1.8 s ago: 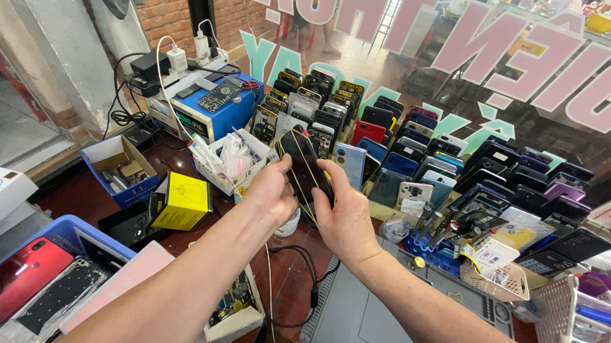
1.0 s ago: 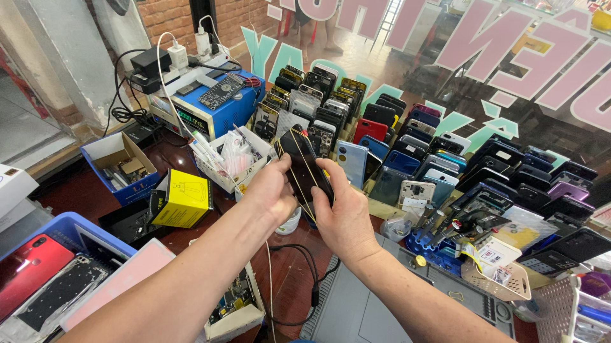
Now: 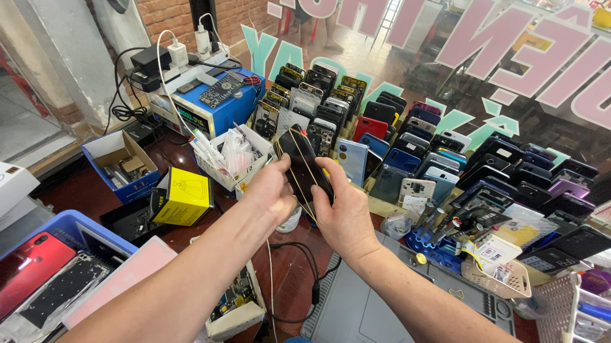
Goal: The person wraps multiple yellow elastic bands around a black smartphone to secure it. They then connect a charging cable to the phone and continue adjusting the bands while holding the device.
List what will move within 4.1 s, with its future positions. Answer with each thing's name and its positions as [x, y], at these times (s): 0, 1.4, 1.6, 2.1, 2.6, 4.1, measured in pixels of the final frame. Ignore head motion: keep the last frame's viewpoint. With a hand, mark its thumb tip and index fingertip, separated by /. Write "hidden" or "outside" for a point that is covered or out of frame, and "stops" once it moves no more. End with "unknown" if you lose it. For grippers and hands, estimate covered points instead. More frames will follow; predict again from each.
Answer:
left hand: [285, 155]/[299, 156] [330, 187]/[322, 165] [326, 190]/[315, 164] stops
right hand: [315, 188]/[320, 160] [331, 166]/[327, 173] [328, 172]/[323, 179] stops

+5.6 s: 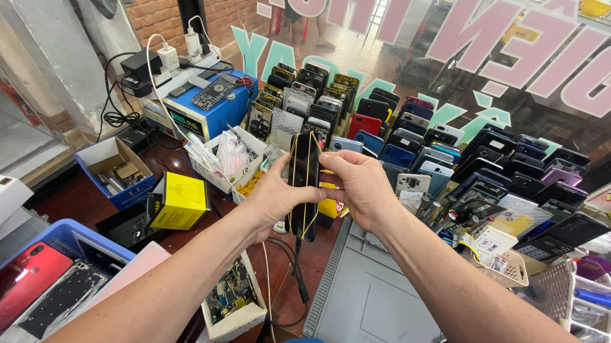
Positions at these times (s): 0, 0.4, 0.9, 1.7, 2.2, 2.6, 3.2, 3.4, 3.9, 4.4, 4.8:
black smartphone wrapped in yellow elastic bands: [304, 182] [306, 183] [310, 184] [318, 183] stops
left hand: [322, 195]/[303, 157] [322, 192]/[304, 159] [322, 187]/[323, 169] [330, 186]/[329, 160] [331, 182]/[327, 160] [330, 180]/[329, 160] [330, 175]/[328, 155] stops
right hand: [325, 156]/[320, 160] [325, 157]/[317, 157] [324, 151]/[313, 149] [336, 156]/[325, 126] [335, 156]/[326, 127] [335, 154]/[326, 127] [334, 149]/[326, 121] [334, 149]/[327, 118] [333, 150]/[325, 119] [373, 117]/[323, 120] [375, 119]/[325, 120]

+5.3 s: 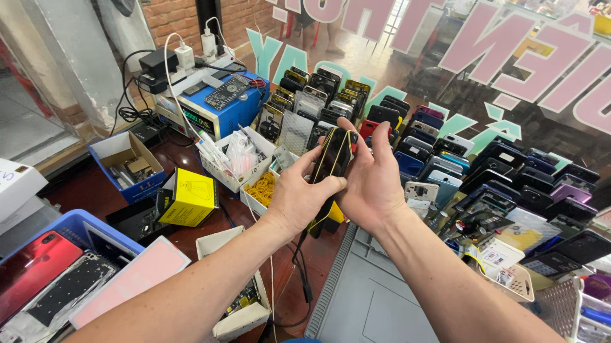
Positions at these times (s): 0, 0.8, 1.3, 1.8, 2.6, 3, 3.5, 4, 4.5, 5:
black smartphone wrapped in yellow elastic bands: [328, 174] [290, 159] [293, 153] [295, 156] [321, 166] [324, 164] [325, 165] [324, 167] [324, 168] [311, 162]
black multi-head charging cable: [307, 291] [308, 283] [313, 276] [315, 274] [318, 285] [326, 282] [326, 283] [327, 284] [327, 285] [324, 281]
left hand: [341, 181]/[328, 148] [302, 149]/[279, 135] [315, 149]/[270, 131] [318, 157]/[280, 134] [345, 182]/[320, 136] [346, 177]/[325, 146] [348, 178]/[326, 146] [346, 180]/[330, 149] [346, 181]/[326, 148] [331, 173]/[298, 139]
right hand: [391, 122]/[337, 119] [332, 141]/[317, 136] [297, 205]/[297, 201] [308, 197]/[298, 169] [336, 153]/[313, 159] [338, 152]/[319, 160] [339, 154]/[322, 162] [339, 156]/[321, 163] [338, 157]/[321, 163] [337, 155]/[316, 163]

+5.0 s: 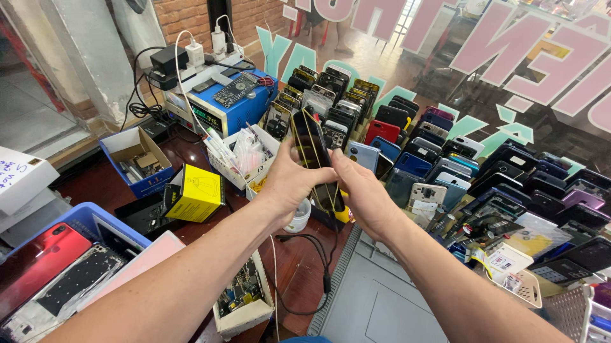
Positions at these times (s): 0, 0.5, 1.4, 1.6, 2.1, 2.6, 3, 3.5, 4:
black smartphone wrapped in yellow elastic bands: [316, 162] [314, 170] [358, 196] [366, 196] [379, 209] [406, 218] [399, 199] [355, 180] [449, 232]
black multi-head charging cable: [327, 282] [322, 280] [373, 313] [384, 318] [393, 329] [412, 337] [405, 315] [378, 315] [378, 321]
left hand: [335, 174]/[304, 139] [320, 161]/[308, 153] [365, 192]/[370, 190] [371, 193]/[375, 190] [384, 199]/[387, 197] [413, 206]/[415, 202] [400, 185]/[404, 181] [350, 168]/[355, 164] [444, 216]/[450, 216]
right hand: [342, 156]/[320, 164] [334, 202]/[331, 190] [389, 222]/[383, 226] [398, 222]/[392, 225] [396, 225]/[390, 226] [431, 230]/[424, 222] [413, 253]/[410, 254] [403, 243]/[405, 243] [474, 254]/[460, 249]

